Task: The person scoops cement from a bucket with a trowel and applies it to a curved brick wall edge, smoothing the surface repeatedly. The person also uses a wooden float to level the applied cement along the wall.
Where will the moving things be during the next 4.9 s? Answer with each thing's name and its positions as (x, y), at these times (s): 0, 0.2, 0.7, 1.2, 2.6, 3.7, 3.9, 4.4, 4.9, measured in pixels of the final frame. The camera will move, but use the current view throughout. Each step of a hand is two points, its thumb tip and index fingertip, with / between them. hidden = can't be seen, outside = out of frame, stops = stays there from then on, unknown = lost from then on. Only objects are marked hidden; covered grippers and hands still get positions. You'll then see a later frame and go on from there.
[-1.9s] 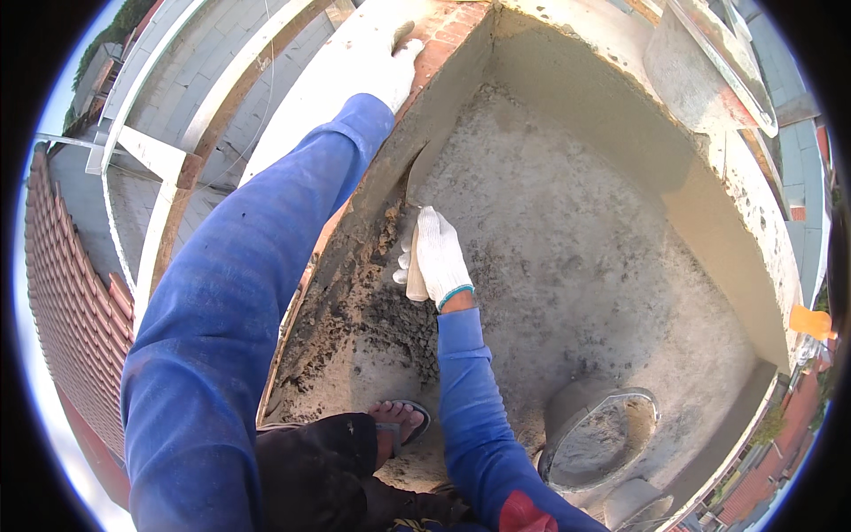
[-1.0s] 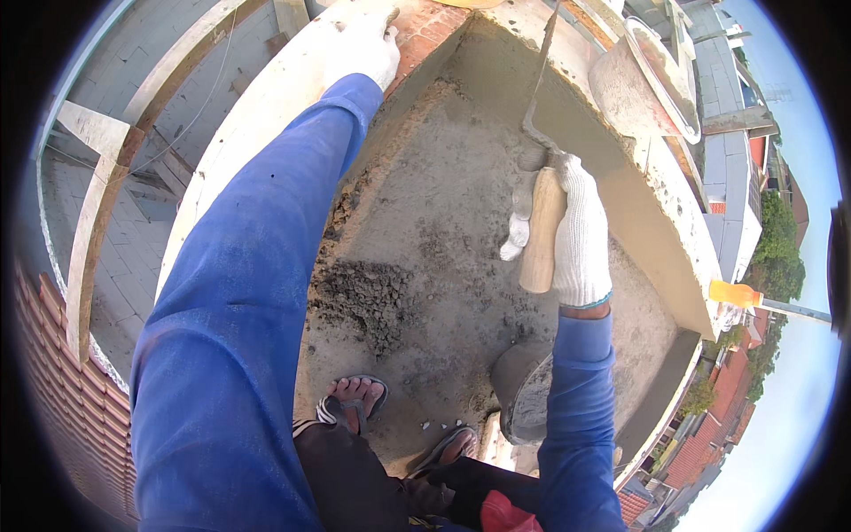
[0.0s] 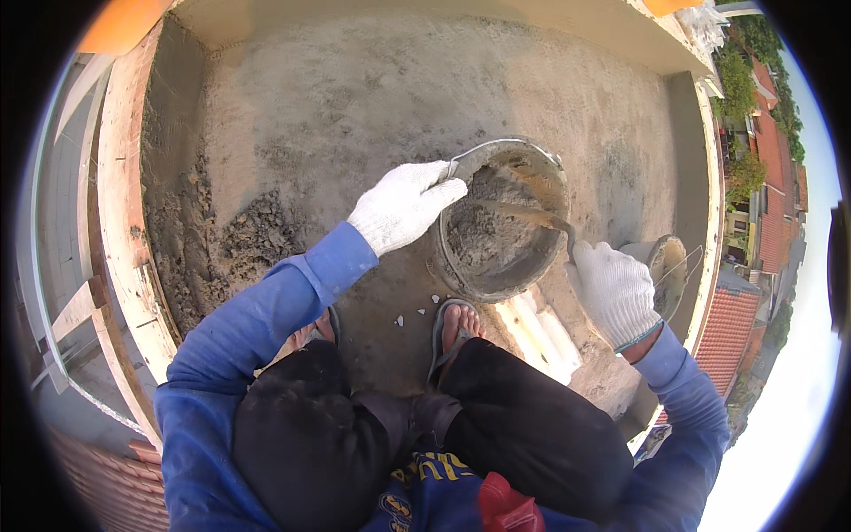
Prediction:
steel trowel with wooden handle: (556, 222) (554, 267) (521, 268) (470, 214) (239, 265) (213, 270) (186, 285) (159, 243) (154, 206)
large grey cement bucket with wire handle: (500, 221) (519, 231) (494, 214) (490, 208) stops
left hand: (458, 186)/(450, 171) (492, 200)/(487, 186) (439, 176)/(429, 170) (328, 345)/(321, 326) (167, 306)/(157, 279) (165, 296)/(147, 266) stops
right hand: (580, 273)/(587, 267) (569, 292)/(574, 292) (543, 293)/(536, 312) (514, 222)/(502, 232) (243, 282)/(246, 285) (225, 277)/(225, 288) (196, 291)/(197, 311) (164, 246)/(164, 267) (162, 207)/(163, 232)

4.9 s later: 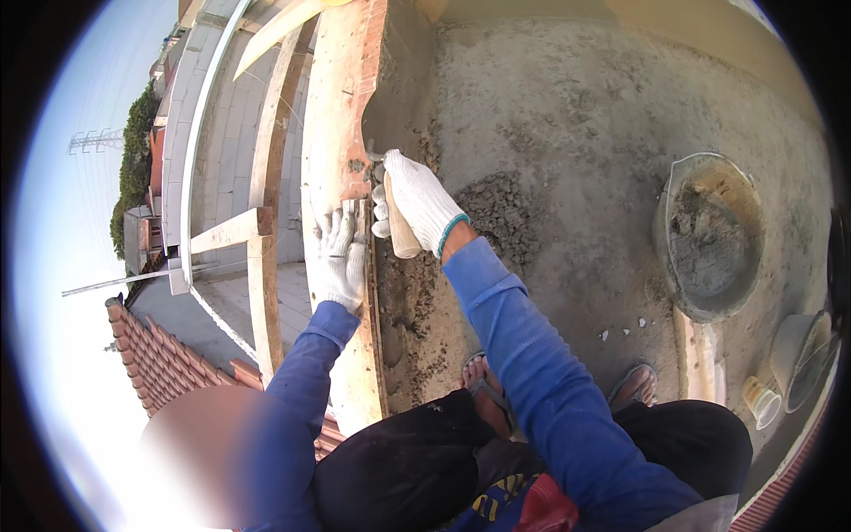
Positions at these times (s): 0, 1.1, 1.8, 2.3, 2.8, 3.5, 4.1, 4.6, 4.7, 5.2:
steel trowel with wooden handle: (379, 149) (436, 98) (464, 199) (445, 191) (419, 213) (411, 147) (432, 159) (516, 225) (570, 210) (551, 227)
right hand: (390, 152)/(383, 178) (449, 94)/(452, 115) (485, 189)/(475, 213) (466, 189)/(460, 212) (433, 216)/(433, 236) (427, 140)/(428, 166) (437, 158)/(443, 176) (517, 249)/(526, 250) (561, 233)/(572, 238) (539, 259)/(560, 257)

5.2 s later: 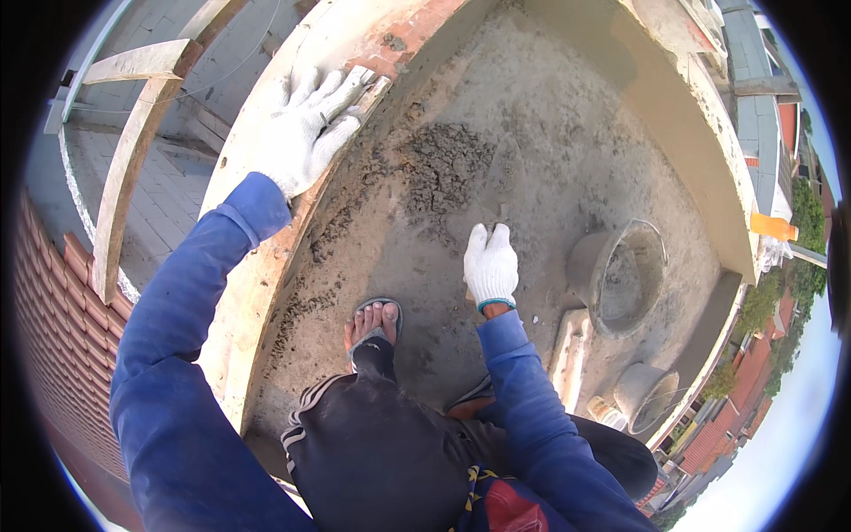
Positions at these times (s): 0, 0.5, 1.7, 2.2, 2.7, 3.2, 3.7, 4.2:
steel trowel with wooden handle: (501, 207) (483, 192) (439, 189) (610, 355) (659, 434) (683, 421) (531, 185) (440, 187)
left hand: (353, 122)/(358, 76) (354, 123)/(360, 75) (389, 304)/(395, 320) (370, 291)/(373, 307) (363, 271)/(363, 287) (363, 289)/(368, 304) (393, 300)/(386, 288) (392, 235)/(374, 205)
right hand: (479, 229)/(493, 236) (483, 233)/(499, 224) (442, 210)/(438, 230) (615, 390)/(595, 384) (648, 441)/(640, 444) (665, 423)/(666, 425) (541, 232)/(551, 223) (443, 236)/(456, 220)

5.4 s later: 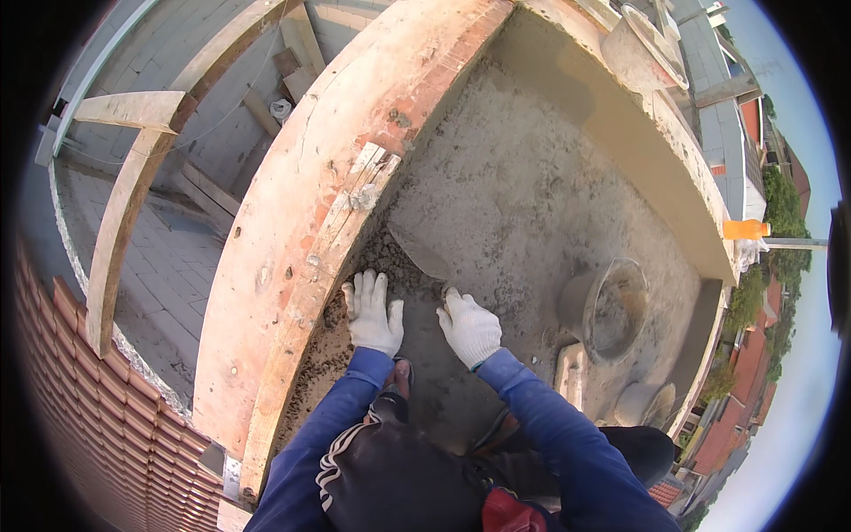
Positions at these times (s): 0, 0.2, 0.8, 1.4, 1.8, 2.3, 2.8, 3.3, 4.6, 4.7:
steel trowel with wooden handle: (436, 270) (486, 291) (383, 366) (526, 316) (694, 419) (668, 448) (642, 441) (603, 474) (547, 449) (550, 449)
left hand: (397, 303)/(380, 276) (399, 301)/(380, 273) (382, 269)/(364, 251) (371, 288)/(365, 266) (429, 249)/(408, 223) (602, 214)/(576, 183) (575, 221)/(551, 225) (570, 227)/(546, 226) (588, 221)/(565, 219) (591, 223)/(566, 221)
right hand: (444, 310)/(454, 297) (481, 314)/(475, 321) (383, 305)/(374, 314) (542, 338)/(533, 356) (693, 439)/(679, 438) (649, 450)/(650, 454) (625, 456)/(626, 460) (587, 484)/(592, 486) (536, 463)/(534, 468) (537, 461)/(535, 466)

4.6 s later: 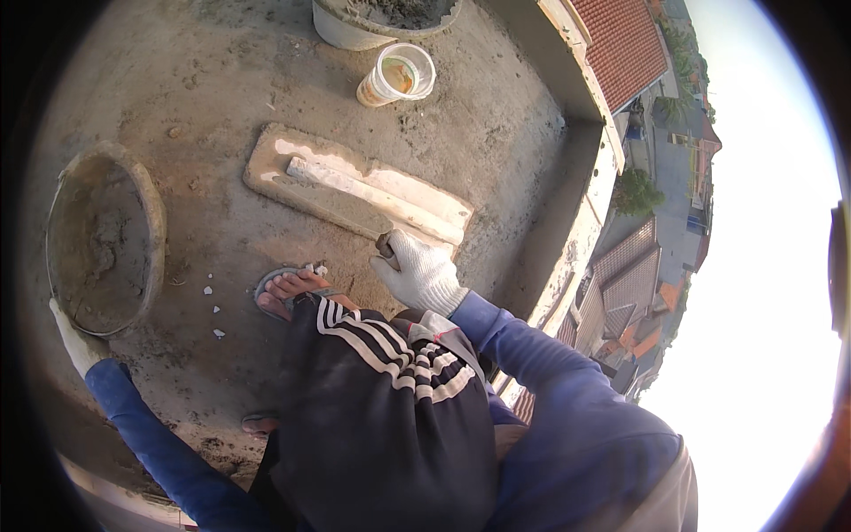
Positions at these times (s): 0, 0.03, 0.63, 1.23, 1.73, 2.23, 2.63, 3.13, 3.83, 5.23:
steel trowel with wooden handle: (366, 226) (366, 222) (141, 134) (219, 132) (151, 200) (181, 134) (188, 220) (132, 237) (127, 441) (186, 453)
large grey cement bucket with wire handle: (106, 239) (106, 238) (113, 257) (122, 240) (120, 240) (121, 239) (116, 238) (100, 266) stops
left hand: (57, 298)/(72, 284) (56, 294)/(73, 281) (76, 262)/(82, 244) (78, 244)/(85, 223) (81, 261)/(87, 234) (80, 262)/(91, 234) (87, 239)/(88, 217) (68, 325)/(90, 305) (253, 508)/(206, 508) (257, 507)/(208, 504)
right hand: (379, 262)/(394, 254) (374, 263)/(388, 256) (190, 156)/(206, 129) (233, 130)/(265, 110) (190, 220)/(210, 192) (208, 159)/(243, 138) (206, 216)/(239, 224) (151, 231)/(183, 243) (132, 452)/(140, 428) (190, 445)/(203, 457)

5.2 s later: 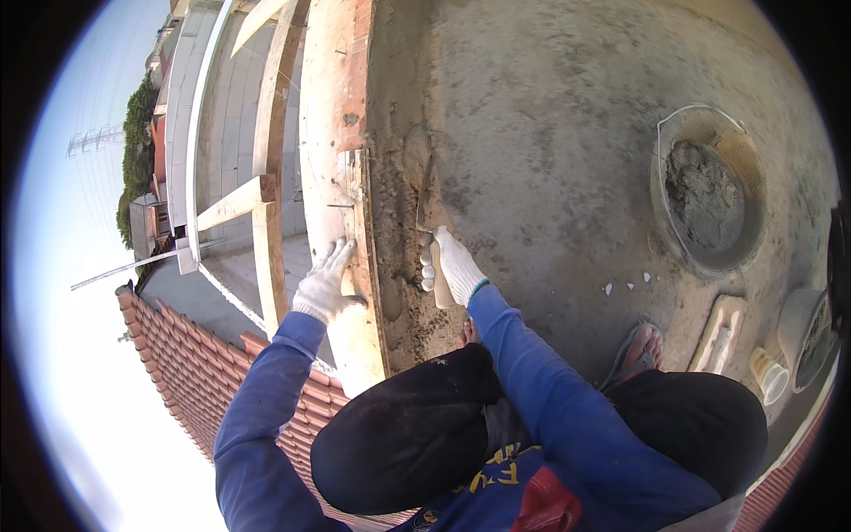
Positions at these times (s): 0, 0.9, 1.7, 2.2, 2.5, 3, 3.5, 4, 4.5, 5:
steel trowel with wooden handle: (425, 219) (410, 158) (400, 260) (421, 140) (388, 181) (759, 114) (768, 224) (740, 230) (713, 281) (768, 258)
large grey cement bucket with wire handle: (709, 190) (709, 190) (709, 190) (709, 190) (709, 190) (709, 190) (709, 190) (724, 211) (745, 247) (744, 249)
left hand: (362, 306)/(349, 239) (364, 306)/(352, 240) (366, 306)/(354, 242) (377, 308)/(367, 242) (375, 309)/(365, 240) (366, 300)/(340, 242) (490, 223)/(482, 182) (674, 132)/(657, 131) (717, 189)/(703, 175) (724, 211)/(717, 194)
right hand: (439, 227)/(425, 244) (421, 164)/(412, 187) (420, 255)/(415, 278) (439, 138)/(431, 158) (404, 177)/(397, 206) (766, 229)/(762, 199) (769, 275)/(780, 275) (747, 283)/(755, 272) (719, 318)/(717, 328) (758, 304)/(765, 309)

